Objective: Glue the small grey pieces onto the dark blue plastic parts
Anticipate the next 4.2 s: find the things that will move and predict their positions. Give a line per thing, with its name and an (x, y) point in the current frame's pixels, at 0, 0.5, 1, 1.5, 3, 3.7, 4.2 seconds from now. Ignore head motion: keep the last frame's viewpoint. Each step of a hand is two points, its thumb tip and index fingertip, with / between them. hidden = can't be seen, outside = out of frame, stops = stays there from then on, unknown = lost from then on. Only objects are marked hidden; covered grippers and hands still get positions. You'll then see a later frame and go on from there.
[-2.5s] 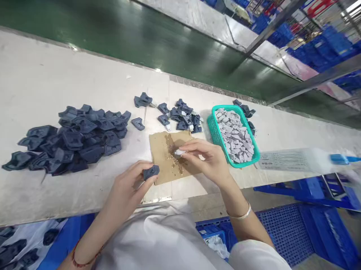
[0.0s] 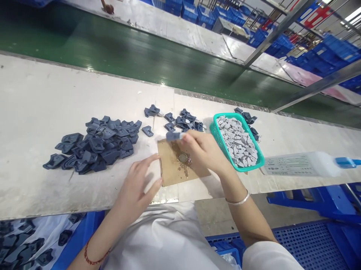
dark blue plastic part: (173, 136) (200, 134) stops
small grey piece: (183, 136) (195, 134) stops
dark blue plastic part: (148, 131) (148, 131) (151, 130) (158, 157) (163, 172) (162, 173) (160, 174)
small grey piece: hidden hidden hidden (233, 129) (178, 165) (169, 168) hidden
left hand: (159, 176)/(160, 156) (151, 170)/(158, 164) (148, 131)/(154, 132) (161, 163)/(159, 155) (165, 174)/(168, 176) (165, 174)/(168, 177) (165, 174)/(166, 180)
right hand: (182, 134)/(182, 147) (212, 130)/(205, 126) (229, 130)/(227, 123) (231, 129)/(230, 125) (179, 160)/(177, 164) (169, 166)/(167, 169) (166, 169)/(171, 177)

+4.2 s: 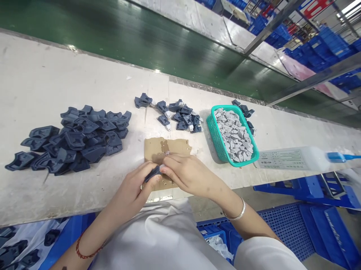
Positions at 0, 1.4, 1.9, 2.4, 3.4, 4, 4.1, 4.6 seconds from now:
dark blue plastic part: hidden hidden (135, 135) (157, 157) (144, 166) (148, 169) (147, 168) (150, 169)
small grey piece: hidden hidden hidden hidden (220, 118) (194, 145) (185, 150) (166, 159)
right hand: (159, 169)/(164, 176) (128, 128)/(120, 121) (138, 137)/(138, 135) (162, 162)/(160, 155) (222, 120)/(225, 120) (192, 149)/(193, 142) (185, 153)/(183, 148) (171, 162)/(162, 161)

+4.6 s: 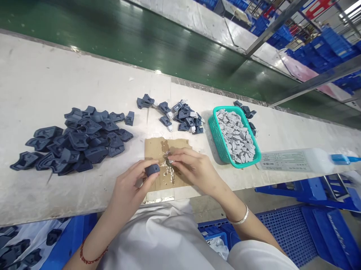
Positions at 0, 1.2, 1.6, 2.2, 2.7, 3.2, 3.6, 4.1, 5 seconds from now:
dark blue plastic part: (152, 170) (155, 172) (154, 176) (155, 175) (158, 163) (199, 131) stops
small grey piece: (168, 160) (164, 169) (162, 172) (167, 173) (169, 159) (206, 130) hidden hidden hidden
dark blue plastic part: hidden hidden hidden hidden hidden hidden (115, 149) (118, 161) (150, 171)
small grey piece: hidden hidden hidden hidden hidden hidden hidden (227, 121) (171, 160)
left hand: (156, 173)/(159, 164) (159, 176)/(162, 169) (158, 179)/(162, 171) (158, 179)/(161, 172) (153, 170)/(156, 159) (115, 148)/(120, 138) (117, 151)/(119, 147) (128, 165)/(121, 160) (158, 174)/(160, 164)
right hand: (173, 163)/(164, 161) (165, 172)/(165, 174) (165, 177)/(163, 178) (168, 177)/(164, 175) (171, 161)/(168, 159) (208, 134)/(204, 130) (223, 123)/(218, 114) (227, 122)/(225, 119) (173, 160)/(175, 167)

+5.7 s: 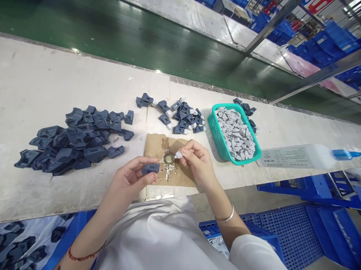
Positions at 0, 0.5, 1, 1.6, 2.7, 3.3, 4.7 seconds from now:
dark blue plastic part: (150, 169) (155, 171) (154, 179) (152, 183) (180, 128) (184, 127) (184, 127)
small grey piece: (178, 154) (179, 158) (162, 172) (158, 178) (190, 127) hidden hidden
dark blue plastic part: (127, 135) (127, 135) (127, 135) (127, 135) (127, 135) (128, 138) (149, 165)
left hand: (158, 172)/(157, 164) (158, 174)/(162, 169) (154, 178)/(157, 190) (156, 179)/(154, 193) (134, 155)/(135, 141) (128, 142)/(130, 138) (153, 169)/(153, 158)
right hand: (180, 149)/(182, 156) (184, 153)/(181, 156) (165, 168)/(163, 170) (160, 176)/(159, 180) (190, 126)/(190, 131) (228, 118)/(225, 110) (180, 153)/(181, 157)

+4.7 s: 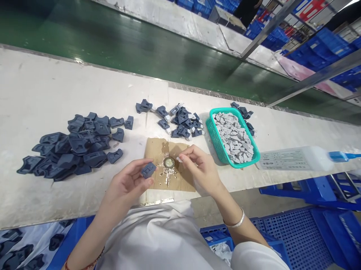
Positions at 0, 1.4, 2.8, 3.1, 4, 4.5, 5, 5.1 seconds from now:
dark blue plastic part: (148, 170) (148, 173) (148, 174) (149, 173) (149, 178) (185, 130) hidden hidden
small grey piece: (179, 159) (174, 164) (154, 169) (158, 168) (157, 172) hidden hidden hidden
dark blue plastic part: (115, 156) (115, 156) (115, 156) (115, 156) (115, 156) (115, 156) (148, 174) (150, 177)
left hand: (153, 173)/(152, 162) (154, 175)/(145, 176) (154, 176)/(148, 178) (156, 177)/(153, 168) (155, 177)/(159, 178) (121, 161)/(121, 152) (149, 179)/(152, 171) (151, 182)/(155, 174)
right hand: (179, 157)/(181, 161) (171, 153)/(178, 165) (152, 163)/(160, 175) (155, 160)/(163, 173) (151, 163)/(161, 175) (189, 123)/(188, 121) (224, 118)/(223, 114) (222, 117)/(221, 112)

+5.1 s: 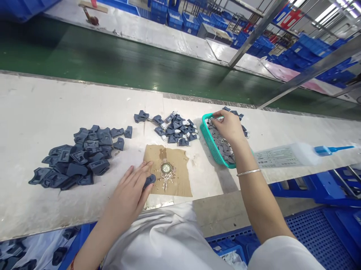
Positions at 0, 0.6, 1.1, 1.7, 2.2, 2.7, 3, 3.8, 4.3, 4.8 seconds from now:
dark blue plastic part: (149, 181) (148, 182) (151, 175) (155, 177) (157, 182) (157, 181) (157, 182) (152, 185) (183, 141) (184, 145)
small grey piece: hidden (219, 118) (173, 168) (171, 169) (168, 171) (162, 175) (161, 175) (159, 180) (190, 138) hidden
left hand: (151, 186)/(154, 178) (149, 188)/(153, 179) (155, 179)/(158, 172) (157, 179)/(161, 175) (158, 183)/(162, 179) (158, 183)/(163, 176) (158, 182)/(163, 176) (157, 184)/(161, 185) (111, 170)/(108, 156) (104, 171)/(105, 162)
right hand: (214, 121)/(213, 117) (222, 114)/(224, 117) (171, 162)/(175, 170) (163, 168)/(168, 175) (167, 161)/(173, 173) (161, 165)/(169, 178) (159, 168)/(166, 180) (156, 168)/(159, 185) (192, 128)/(191, 143) (220, 123)/(217, 117)

